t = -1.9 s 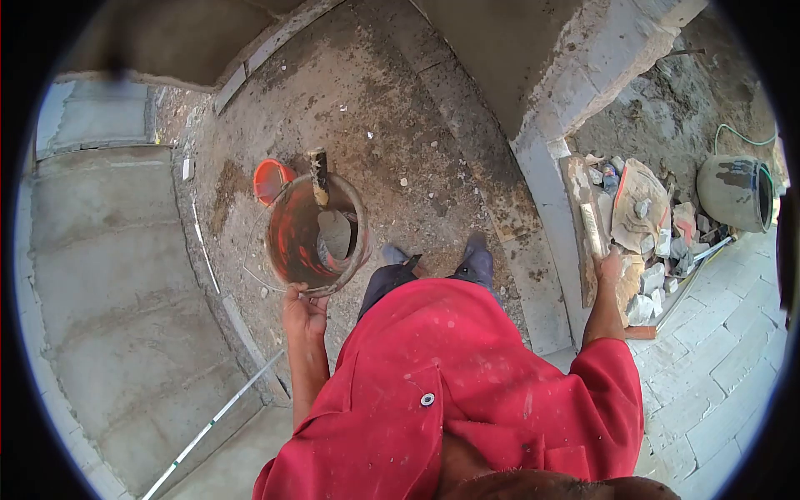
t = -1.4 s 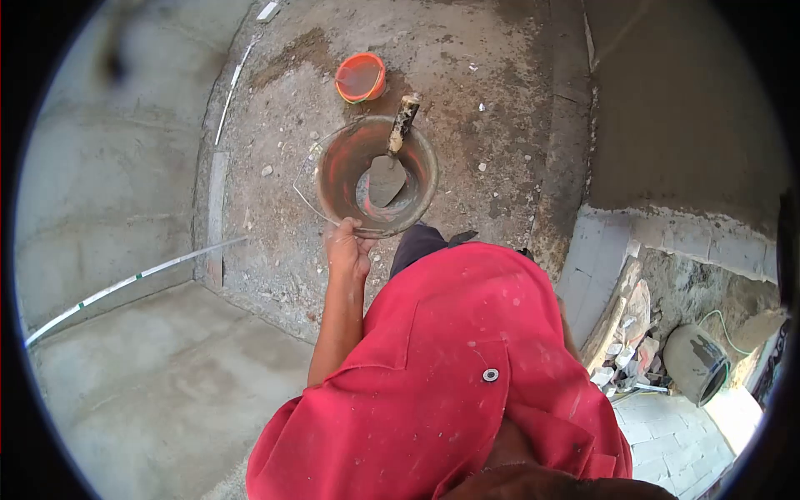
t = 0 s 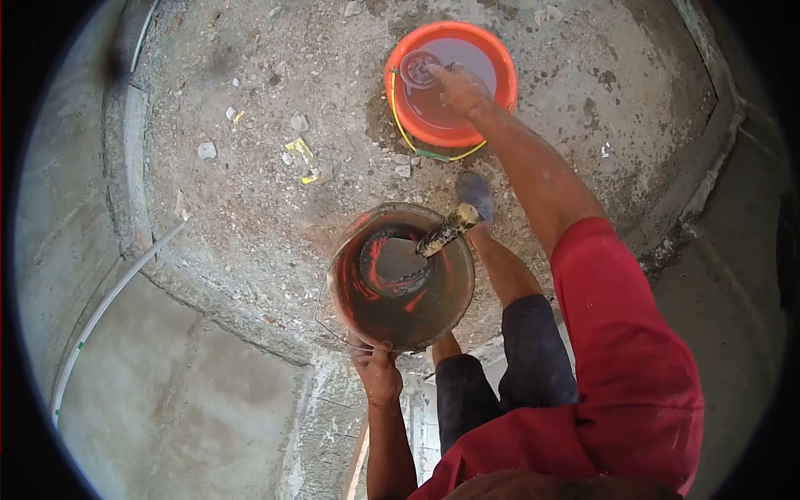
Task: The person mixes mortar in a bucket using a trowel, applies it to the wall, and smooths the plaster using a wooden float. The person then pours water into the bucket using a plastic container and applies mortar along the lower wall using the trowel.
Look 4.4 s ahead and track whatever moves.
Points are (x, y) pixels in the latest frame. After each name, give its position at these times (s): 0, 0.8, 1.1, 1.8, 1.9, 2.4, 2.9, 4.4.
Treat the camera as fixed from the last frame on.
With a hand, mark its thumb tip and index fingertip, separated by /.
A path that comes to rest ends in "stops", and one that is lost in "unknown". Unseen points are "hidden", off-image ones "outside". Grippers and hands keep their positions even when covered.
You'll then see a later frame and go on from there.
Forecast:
mortar-stained orange bucket: (402, 278) (393, 207) (402, 190) (395, 227) (391, 247) (420, 342) (545, 437) (618, 242)
steel trowel: (422, 247) (413, 182) (422, 162) (387, 212) (405, 228) (454, 317) (569, 422) (574, 298)
clear plastic container: (421, 70) (486, 87) (479, 217) (432, 233) (455, 193) hidden hidden hidden
left hand: (384, 344)/(366, 317) (375, 264)/(360, 239) (380, 252)/(365, 218) (378, 290)/(360, 258) (374, 309)/(355, 281) (376, 408)/(356, 369) (486, 481)/(496, 457) (620, 237)/(623, 230)
right hand: (439, 89)/(432, 69) (502, 107)/(517, 92) (481, 228)/(508, 198) (460, 285)/(472, 233) (483, 266)/(494, 201) (510, 395)/(520, 383) (509, 454)/(508, 448) (557, 312)/(561, 310)

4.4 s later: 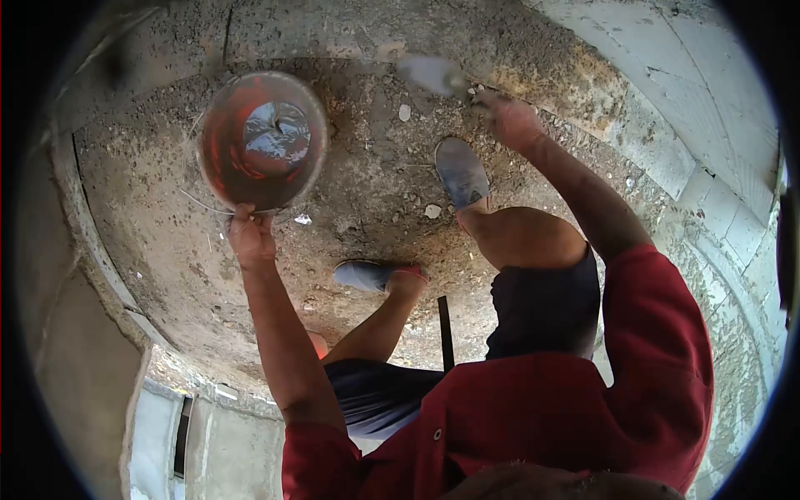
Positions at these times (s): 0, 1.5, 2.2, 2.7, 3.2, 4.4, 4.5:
mortar-stained orange bucket: (262, 142) (262, 141) (263, 139) (263, 138) (277, 120) (266, 123) (267, 121)
steel trowel: (448, 80) (481, 86) (447, 98) (504, 89) (398, 16) (488, 33) (546, 43)
left hand: (248, 204)/(240, 197) (187, 178)/(212, 163) (186, 173)/(209, 155) (183, 169)/(210, 155) (194, 161)/(220, 144) (183, 158)/(210, 147) (183, 156)/(211, 145)
right hand: (491, 118)/(486, 103) (480, 119)/(489, 111) (476, 115)/(474, 112) (539, 105)/(534, 89) (421, 47)/(426, 36) (499, 84)/(505, 61) (524, 89)/(540, 73)

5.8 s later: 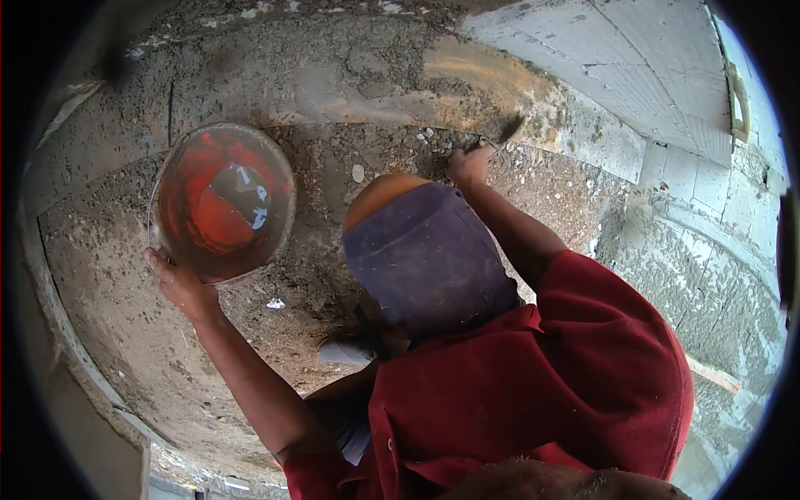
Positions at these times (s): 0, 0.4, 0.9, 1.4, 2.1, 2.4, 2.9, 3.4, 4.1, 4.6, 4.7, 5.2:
mortar-stained orange bucket: (224, 204) (226, 200) (228, 196) (248, 187) (243, 188) (248, 183) (252, 181) (220, 206) (189, 255) stops
steel trowel: (500, 136) (440, 73) (360, 84) (352, 48) (412, 125) (405, 50) (367, 55) (441, 76) (332, 65) (318, 51) (307, 60) (333, 75)
left hand: (145, 254)/(170, 237) (146, 250)/(172, 234) (148, 244)/(175, 227) (160, 230)/(188, 206) (160, 235)/(188, 215) (160, 227)/(193, 210) (167, 214)/(195, 204) (150, 272)/(175, 244) (150, 327)/(169, 307) stops
right hand: (461, 149)/(486, 147) (424, 136)/(436, 106) (408, 94)/(417, 87) (378, 76)/(396, 64) (443, 135)/(442, 118) (424, 67)/(430, 54) (396, 84)/(407, 66) (452, 119)/(460, 109) (332, 113)/(350, 84) (296, 77)/(314, 70) (291, 99)/(308, 84) (332, 123)/(349, 96)

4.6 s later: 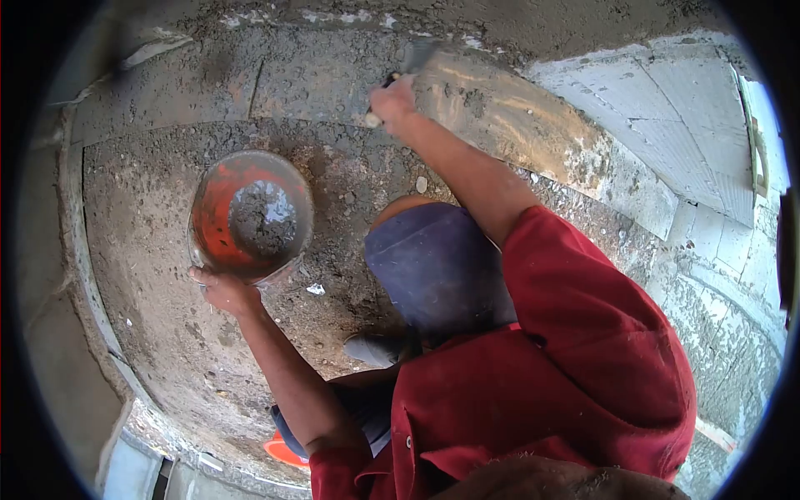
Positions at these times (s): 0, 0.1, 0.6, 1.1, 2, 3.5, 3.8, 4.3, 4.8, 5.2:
mortar-stained orange bucket: (251, 216) (252, 216) (251, 216) (246, 215) (236, 212) (234, 210) (238, 216) (238, 210) stops
steel trowel: (408, 67) (398, 73) (416, 92) (312, 132) (244, 77) (197, 70) (266, 58) (264, 66) (234, 79) (244, 54)
left hand: (190, 268)/(213, 257) (190, 269)/(213, 256) (189, 269)/(216, 260) (190, 265)/(215, 258) (184, 248)/(203, 243) (184, 250)/(207, 248) (190, 259)/(209, 258) (185, 251)/(206, 248) stops
right hand: (385, 86)/(400, 84) (378, 104)/(394, 95) (409, 134)/(426, 114) (348, 140)/(332, 117) (263, 97)/(269, 86) (202, 75)/(209, 85) (272, 71)/(274, 81) (263, 86)/(268, 93) (236, 95)/(247, 96) (251, 64)/(254, 73)

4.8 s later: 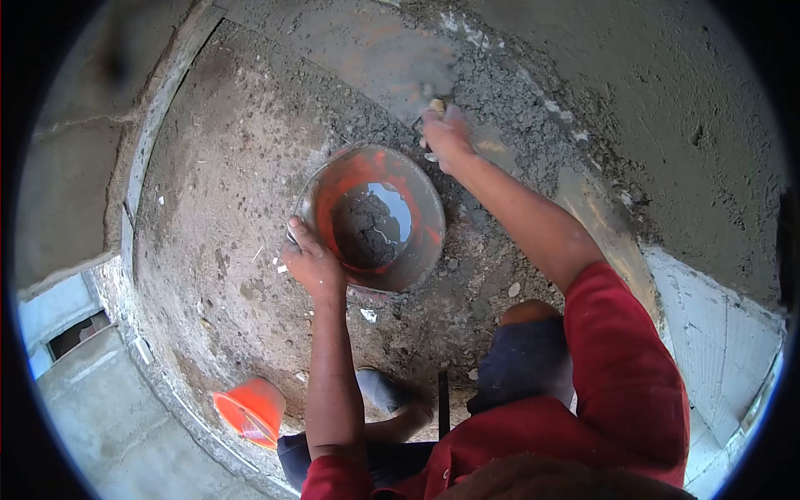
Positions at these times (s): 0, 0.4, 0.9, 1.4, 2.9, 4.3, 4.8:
steel trowel: (429, 85) (456, 72) (482, 105) (472, 138) (471, 174) (493, 117) (500, 111)
right hand: (422, 102)/(428, 110) (456, 87)/(452, 97) (469, 132)/(470, 139) (488, 167)/(489, 164) (498, 197)/(505, 184) (496, 144)/(501, 150) (505, 128)/(500, 137)

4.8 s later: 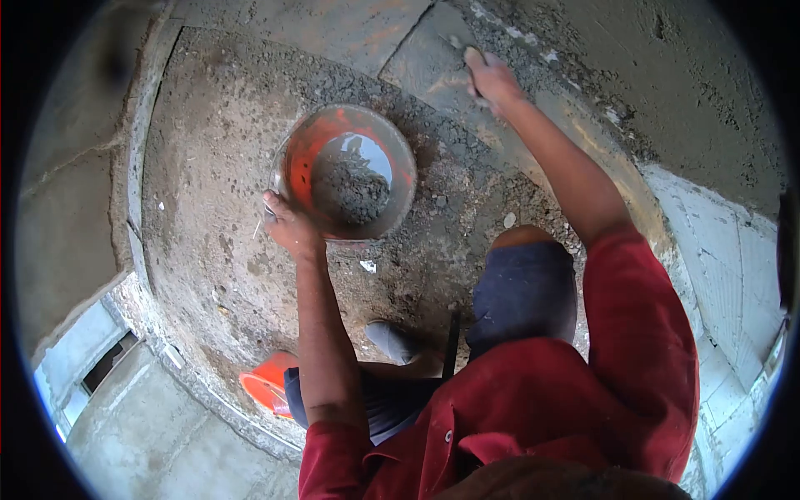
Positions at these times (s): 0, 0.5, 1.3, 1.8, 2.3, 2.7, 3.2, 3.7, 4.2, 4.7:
steel trowel: (458, 44) (459, 153) (527, 82) (524, 76) (479, 119) (502, 69) (489, 53) (462, 95) (496, 70) (548, 113)
right hand: (465, 59)/(464, 69) (496, 186)/(498, 167) (541, 105)/(548, 93) (539, 108)/(555, 89) (516, 153)/(518, 134) (518, 90)/(522, 82) (508, 93)/(522, 78) (480, 109)/(484, 106) (502, 84)/(510, 87) (562, 136)/(544, 143)

